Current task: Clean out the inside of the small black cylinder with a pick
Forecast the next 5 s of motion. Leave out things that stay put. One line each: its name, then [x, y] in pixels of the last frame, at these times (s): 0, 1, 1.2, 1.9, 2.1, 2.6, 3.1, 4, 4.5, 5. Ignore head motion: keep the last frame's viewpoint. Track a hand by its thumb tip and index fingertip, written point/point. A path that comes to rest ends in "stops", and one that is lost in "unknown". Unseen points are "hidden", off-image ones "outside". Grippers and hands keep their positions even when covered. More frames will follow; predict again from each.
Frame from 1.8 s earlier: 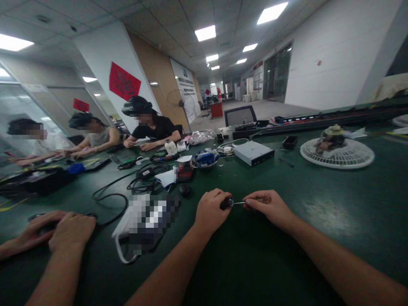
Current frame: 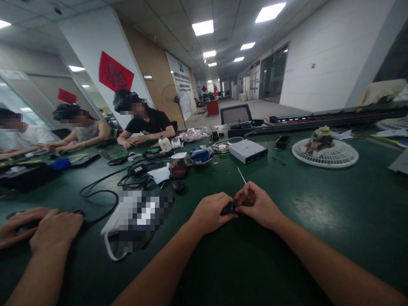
small black cylinder: [228, 208] [227, 207] [228, 207] [227, 205] [226, 205] [228, 210] [226, 204] [220, 200] stops
thin pick with amber handle: [247, 185] [248, 184] [249, 185] [250, 186] [248, 185] [245, 187] [246, 189] [245, 199] stops
small round end cap: [234, 207] [234, 205] [235, 206] [233, 204] [233, 204] [233, 209] [230, 202] [225, 199] [226, 200] [228, 200]
left hand: [236, 218]/[233, 207] [237, 216]/[236, 201] [237, 217]/[235, 203] [236, 214]/[233, 202] [236, 215]/[233, 202] [235, 216]/[235, 207] [231, 209]/[231, 198] [227, 204]/[224, 192] [228, 206]/[227, 194] [229, 206]/[229, 195]
right hand: [237, 210]/[247, 197] [237, 207]/[247, 197] [238, 206]/[248, 199] [239, 204]/[250, 201] [239, 203]/[249, 201] [236, 210]/[242, 201] [241, 192]/[235, 192] [240, 191]/[237, 201] [243, 189]/[240, 202] [243, 189]/[241, 202]

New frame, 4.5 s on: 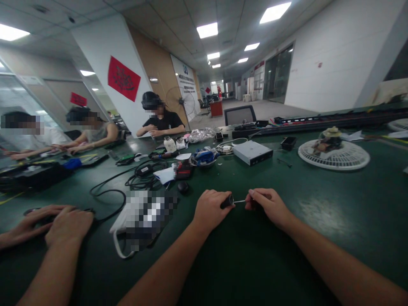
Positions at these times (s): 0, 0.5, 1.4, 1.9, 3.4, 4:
small round end cap: [231, 201] [232, 201] [230, 199] [232, 202] [252, 212] hidden
left hand: [232, 207]/[231, 195] [233, 207]/[233, 195] [233, 207]/[230, 196] [233, 208]/[232, 198] [225, 201]/[230, 190] [228, 204]/[228, 196]
right hand: [248, 190]/[245, 203] [248, 190]/[245, 203] [245, 190]/[243, 203] [246, 191]/[245, 202] [254, 184]/[248, 198] [247, 217]/[241, 208]

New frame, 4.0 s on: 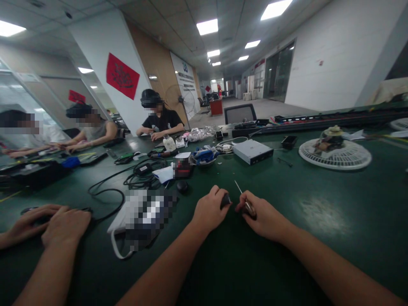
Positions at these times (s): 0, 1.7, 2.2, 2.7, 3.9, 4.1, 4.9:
small black cylinder: [225, 200] [239, 210] [233, 207] [234, 205] [226, 202] stops
thin pick with amber handle: [245, 200] [251, 196] [251, 191] [254, 189] [253, 194] stops
left hand: [228, 204]/[227, 196] [251, 238]/[241, 212] unknown
right hand: [247, 218]/[241, 209] [240, 216]/[250, 200] [240, 211]/[250, 198] [241, 203]/[252, 194] [253, 192]/[244, 198] [249, 195]/[243, 201] [250, 196]/[242, 201]

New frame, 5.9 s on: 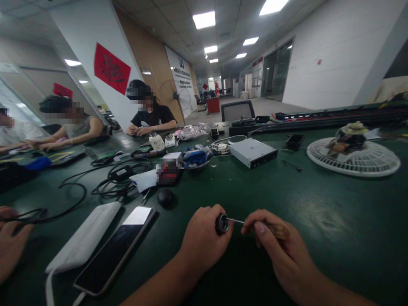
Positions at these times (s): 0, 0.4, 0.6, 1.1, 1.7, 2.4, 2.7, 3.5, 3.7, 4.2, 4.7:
small black cylinder: [221, 224] [221, 222] [223, 225] [222, 223] [222, 223] [222, 221] [223, 223] [227, 223] [224, 220] [222, 217] [232, 220]
thin pick with amber handle: [258, 226] [260, 228] [258, 230] [257, 230] [257, 226] [255, 226] [254, 224] [257, 225] [262, 218] [255, 215] [269, 209]
small round end cap: [224, 223] [223, 222] [225, 224] [224, 223] [225, 223] [224, 221] [226, 222] [230, 226] [245, 234] [244, 230] [239, 223]
left hand: [228, 222]/[224, 225] [229, 220]/[224, 223] [230, 221]/[225, 224] [227, 220]/[224, 223] [225, 222]/[224, 222] [224, 221]/[224, 222] [224, 224]/[226, 221] [220, 224]/[229, 222] [217, 224]/[226, 217] [218, 223]/[223, 213] [227, 226]/[236, 217]
right hand: [257, 223]/[245, 232] [255, 223]/[247, 237] [254, 226]/[246, 242] [251, 223]/[243, 236] [251, 223]/[241, 228] [250, 221]/[241, 227] [248, 221]/[239, 225] [251, 218]/[243, 229] [258, 213]/[248, 217] [249, 237]/[246, 225] [250, 223]/[262, 215]

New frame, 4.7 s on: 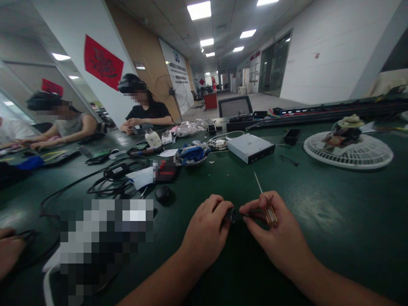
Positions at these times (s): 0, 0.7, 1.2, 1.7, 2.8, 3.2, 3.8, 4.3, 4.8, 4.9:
small black cylinder: [229, 214] [234, 223] [233, 221] [217, 211] [219, 214] stops
thin pick with amber handle: [266, 201] [265, 201] [263, 200] [258, 214] stops
small round end cap: [236, 217] [239, 223] [238, 220] [222, 209] [226, 212] stops
left hand: [224, 219]/[234, 211] [234, 223]/[245, 214] [231, 221]/[245, 212] [218, 213]/[222, 205] [218, 214]/[221, 210] [218, 216]/[223, 211] [218, 215]/[223, 211] [219, 215]/[224, 211] stops
right hand: [247, 216]/[259, 208] [243, 219]/[257, 208] [243, 217]/[252, 201] [261, 208]/[247, 212] [255, 213]/[244, 220] [255, 211]/[245, 218] [254, 208]/[244, 218] [257, 205]/[245, 214] [255, 207]/[244, 216] [254, 207]/[244, 214]

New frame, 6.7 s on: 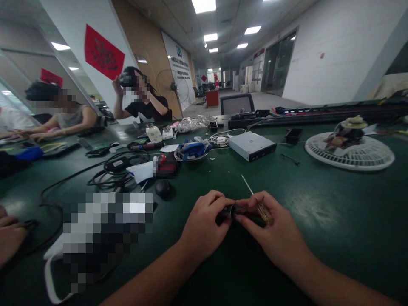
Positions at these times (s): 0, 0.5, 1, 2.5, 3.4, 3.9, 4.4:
small black cylinder: [226, 212] [227, 218] [231, 222] [219, 210] [221, 211] [217, 204] [219, 202]
thin pick with amber handle: [257, 201] [258, 200] [258, 197] [257, 216] [256, 214] [263, 205] [250, 213]
small round end cap: [233, 212] [236, 217] [238, 221] [224, 209] [230, 211] [250, 224] [243, 221]
left hand: [227, 219]/[236, 206] [235, 221]/[241, 210] [233, 221]/[242, 212] [221, 211]/[225, 206] [222, 212]/[229, 203] [219, 206]/[224, 196] [224, 206]/[226, 193]
right hand: [241, 216]/[250, 212] [241, 217]/[250, 211] [244, 213]/[248, 205] [252, 205]/[244, 219] [252, 205]/[244, 217] [255, 206]/[249, 214] [248, 226]/[242, 221]

